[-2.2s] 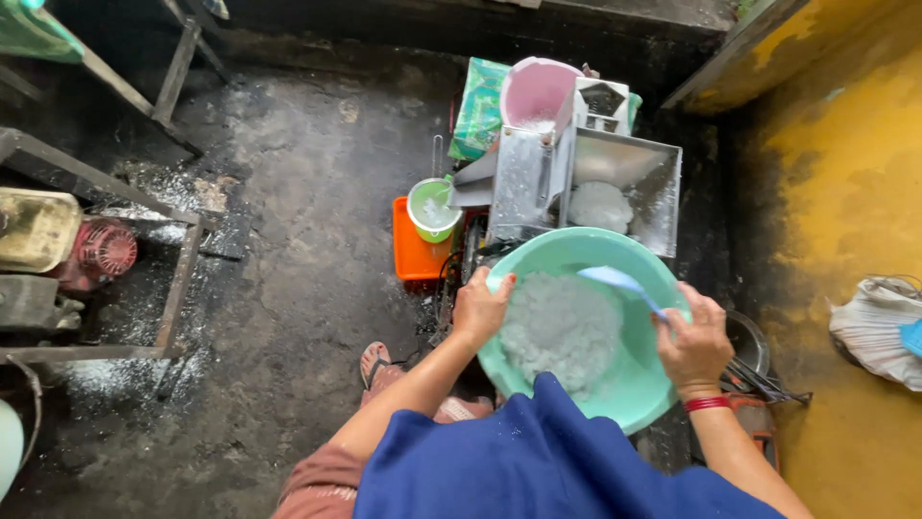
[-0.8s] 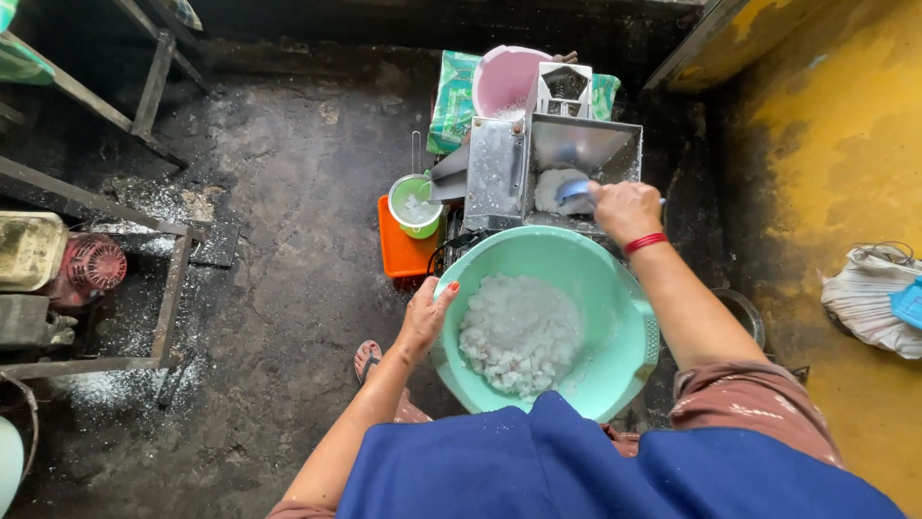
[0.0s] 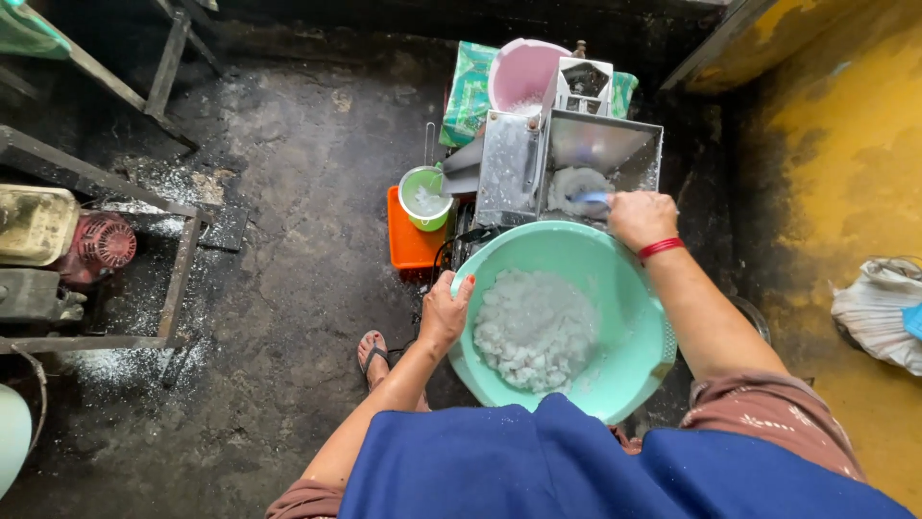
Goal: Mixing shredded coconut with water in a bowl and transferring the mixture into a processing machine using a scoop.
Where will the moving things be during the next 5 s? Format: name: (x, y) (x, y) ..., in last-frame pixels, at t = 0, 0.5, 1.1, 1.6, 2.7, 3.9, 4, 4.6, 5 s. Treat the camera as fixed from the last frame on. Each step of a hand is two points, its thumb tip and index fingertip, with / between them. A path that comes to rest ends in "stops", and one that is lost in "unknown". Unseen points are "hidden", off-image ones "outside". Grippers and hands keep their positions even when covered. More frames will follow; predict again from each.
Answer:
blue plastic scoop: (596, 198) (605, 174) (592, 181) (588, 186) (608, 198) (594, 190) (598, 179) (595, 156) (607, 180)
left hand: (470, 274)/(462, 289) (470, 272)/(462, 287) (474, 271)/(464, 286) (479, 269)/(467, 284) (486, 271)/(474, 284) (490, 282)/(478, 295) stops
right hand: (615, 193)/(618, 212) (629, 188)/(630, 205) (622, 186)/(623, 206) (618, 192)/(617, 201) (641, 199)/(640, 212) (624, 193)/(622, 211) (626, 195)/(621, 211) (621, 179)/(620, 190) (632, 183)/(637, 205)

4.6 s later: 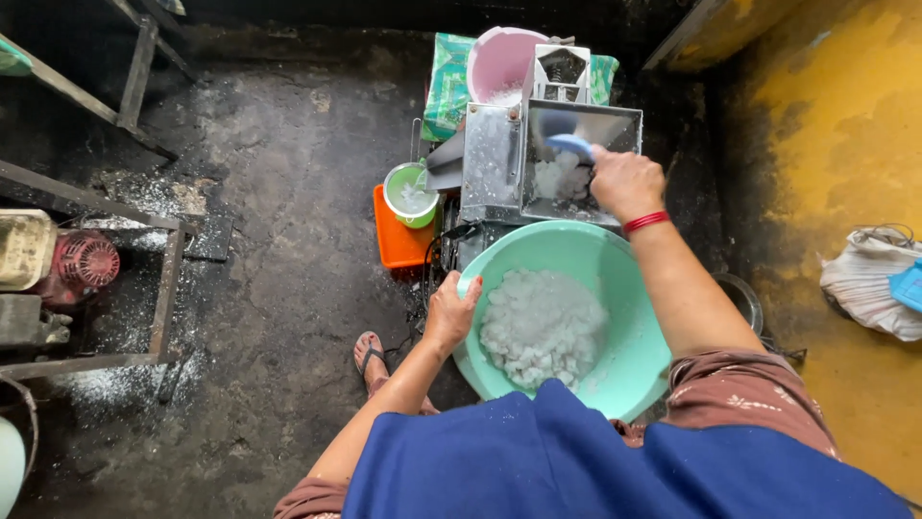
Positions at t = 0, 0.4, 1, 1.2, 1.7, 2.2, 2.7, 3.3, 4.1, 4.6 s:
mint green plastic basin: (563, 323) (563, 324) (571, 325) (572, 322) (570, 320) (567, 317) (581, 320) (575, 315) (570, 312) (585, 311)
blue plastic scoop: (576, 146) (590, 170) (582, 174) (591, 182) (561, 197) (589, 159) (580, 366) (599, 293) (626, 283) (554, 349)
left hand: (483, 279)/(471, 291) (482, 278)/(471, 291) (484, 280)/(472, 291) (485, 276)/(475, 288) (487, 272)/(475, 283) (488, 271)/(476, 283) (502, 263)/(490, 274) (488, 266)/(479, 278) (487, 269)/(476, 283) (498, 270)/(487, 282)
right hand: (604, 167)/(604, 179) (615, 171)/(622, 192) (611, 178)/(611, 188) (611, 175)/(614, 184) (588, 197)/(593, 208) (620, 198)/(614, 197) (597, 366)/(585, 366) (617, 309)/(606, 295) (658, 306)/(639, 287) (561, 364)/(560, 347)

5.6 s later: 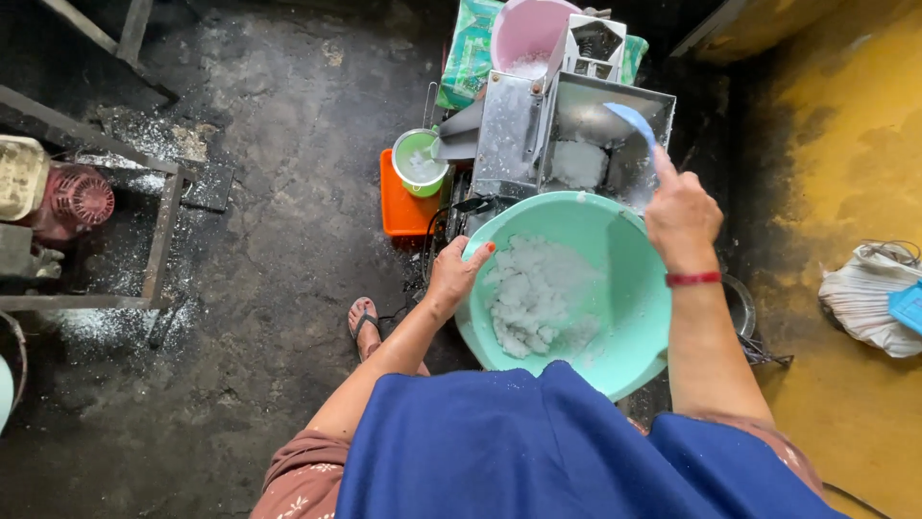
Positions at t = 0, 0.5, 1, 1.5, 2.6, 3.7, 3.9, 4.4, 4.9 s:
mint green plastic basin: (569, 296) (576, 291) (573, 291) (570, 296) (575, 304) (661, 73) (659, 67) (663, 76) (660, 78)
blue plastic scoop: (635, 124) (556, 304) (611, 271) (621, 150) (572, 307) (603, 108) (653, 29) (655, 46) (637, 109)
left hand: (492, 244)/(478, 255) (508, 248)/(489, 254) (504, 246)/(485, 253) (500, 250)/(481, 257) (495, 310)/(488, 288) (541, 127)/(546, 54) (531, 132)/(542, 60) (534, 137)/(548, 64) (524, 136)/(542, 71)
right hand: (663, 200)/(649, 156) (574, 313)/(563, 298) (637, 291)/(624, 272) (660, 207)/(643, 170) (620, 335)/(602, 312) (632, 136)/(625, 119) (683, 100)/(667, 61) (674, 101)/(678, 65) (667, 137)/(668, 103)

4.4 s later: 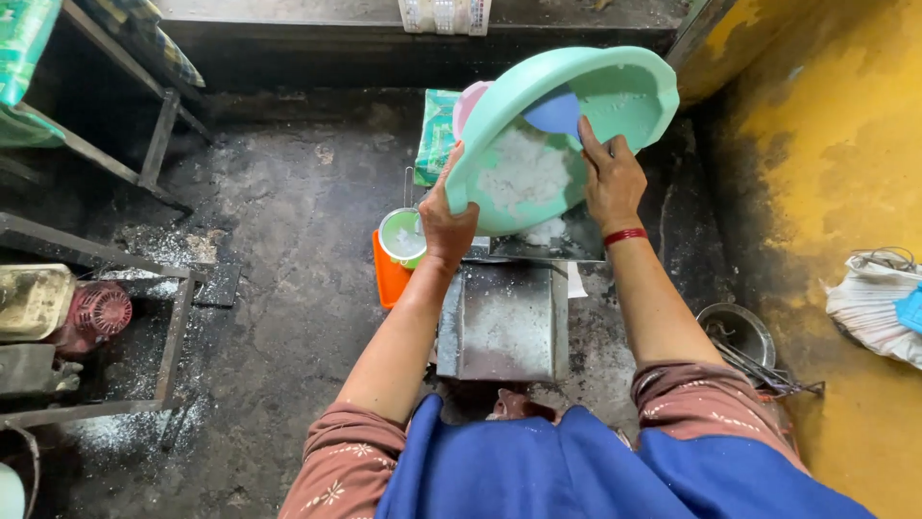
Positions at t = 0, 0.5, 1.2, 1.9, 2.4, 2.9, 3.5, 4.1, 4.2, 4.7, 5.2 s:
mint green plastic basin: (559, 140) (556, 142) (558, 145) (564, 141) (579, 143) stops
blue plastic scoop: (558, 115) (562, 167) (544, 170) (522, 163) (558, 179) (662, 126) (572, 188) (583, 145) (559, 155) (531, 184) (572, 214)
left hand: (463, 205)/(458, 145) (454, 205)/(453, 152) (460, 210)/(460, 153) (472, 211)/(471, 154) (475, 212)/(483, 158) (471, 207)/(485, 148) (466, 200)/(478, 135) (465, 208)/(476, 146) stops
right hand: (588, 156)/(580, 127) (595, 186)/(587, 158) (580, 189)/(571, 179) (555, 178)/(557, 181) (605, 178)/(608, 187) (641, 162)/(646, 151) (615, 208)/(609, 192) (598, 195)/(583, 188) (588, 184)/(581, 174) (575, 202)/(574, 196) (595, 240)/(611, 243)

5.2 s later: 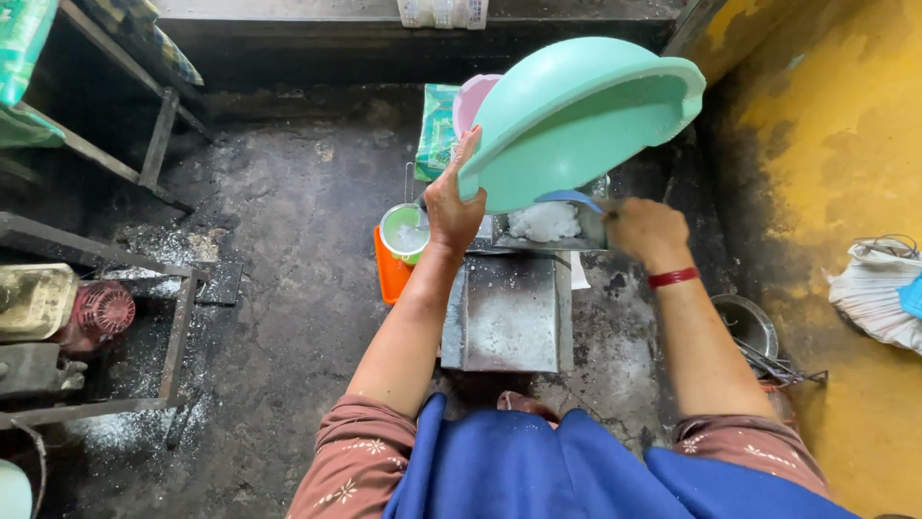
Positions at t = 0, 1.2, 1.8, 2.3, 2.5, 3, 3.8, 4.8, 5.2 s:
mint green plastic basin: (578, 123) (259, 345) (275, 336) (266, 368) (276, 391) (273, 437) outside outside outside
blue plastic scoop: (573, 199) (546, 201) (565, 211) (575, 188) (584, 226) (557, 209) (459, 328) (451, 305) (448, 311)
left hand: (468, 190)/(476, 129) (289, 393)/(269, 419) (295, 410)/(275, 433) (296, 427)/(277, 452) (306, 451)/(291, 466) (316, 494)/(298, 512) outside outside outside
right hand: (597, 224)/(613, 228) (580, 214)/(568, 205) (582, 210)/(579, 217) (603, 201)/(605, 204) (609, 226)/(609, 229) (594, 207)/(580, 205) (494, 344)/(492, 327) (489, 329)/(488, 300) (488, 327)/(481, 300)

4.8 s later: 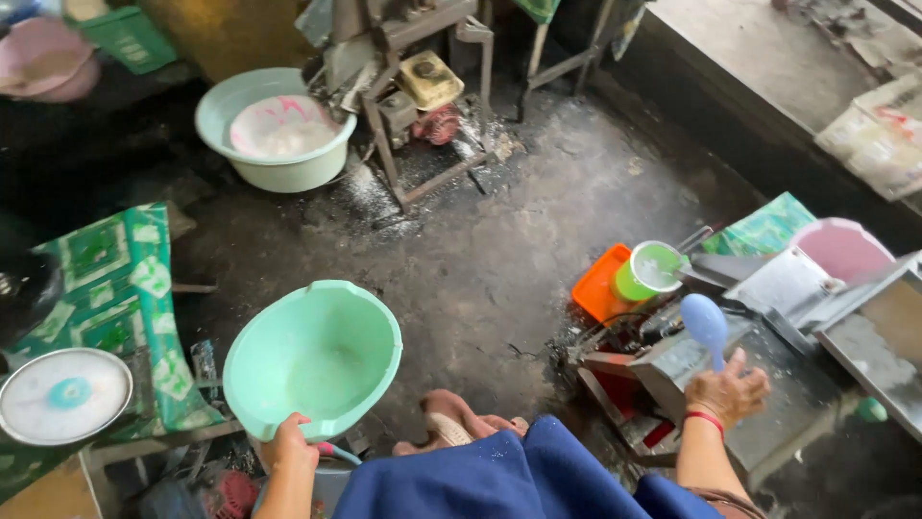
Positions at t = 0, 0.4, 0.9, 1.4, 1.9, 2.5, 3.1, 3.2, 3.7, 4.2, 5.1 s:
mint green plastic basin: (313, 360) (413, 309) (418, 291) (413, 227) (418, 200) (461, 180) (588, 149) (606, 143) (620, 92) (653, 81) (660, 106)
blue plastic scoop: (709, 332) (704, 332) (708, 328) (713, 315) (715, 314) (713, 320) (703, 325) (704, 319) outside outside (898, 333)
left hand: (309, 423)/(286, 426) (396, 374)/(386, 364) (402, 349)/(390, 346) (395, 274)/(387, 270) (391, 239)/(376, 237) (432, 212)/(417, 211) (550, 156)/(537, 156) (566, 146)/(554, 147) (584, 103)/(579, 99) (606, 90)/(602, 87) (616, 101)/(609, 97)
right hand: (720, 377)/(744, 358) (725, 374)/(744, 352) (725, 365)/(744, 344) (711, 350)/(746, 334) (713, 344)/(748, 330) (713, 352)/(750, 335) (715, 352)/(754, 335) (714, 348)/(756, 331) (889, 324)/(916, 343) outside (899, 352)/(882, 352)

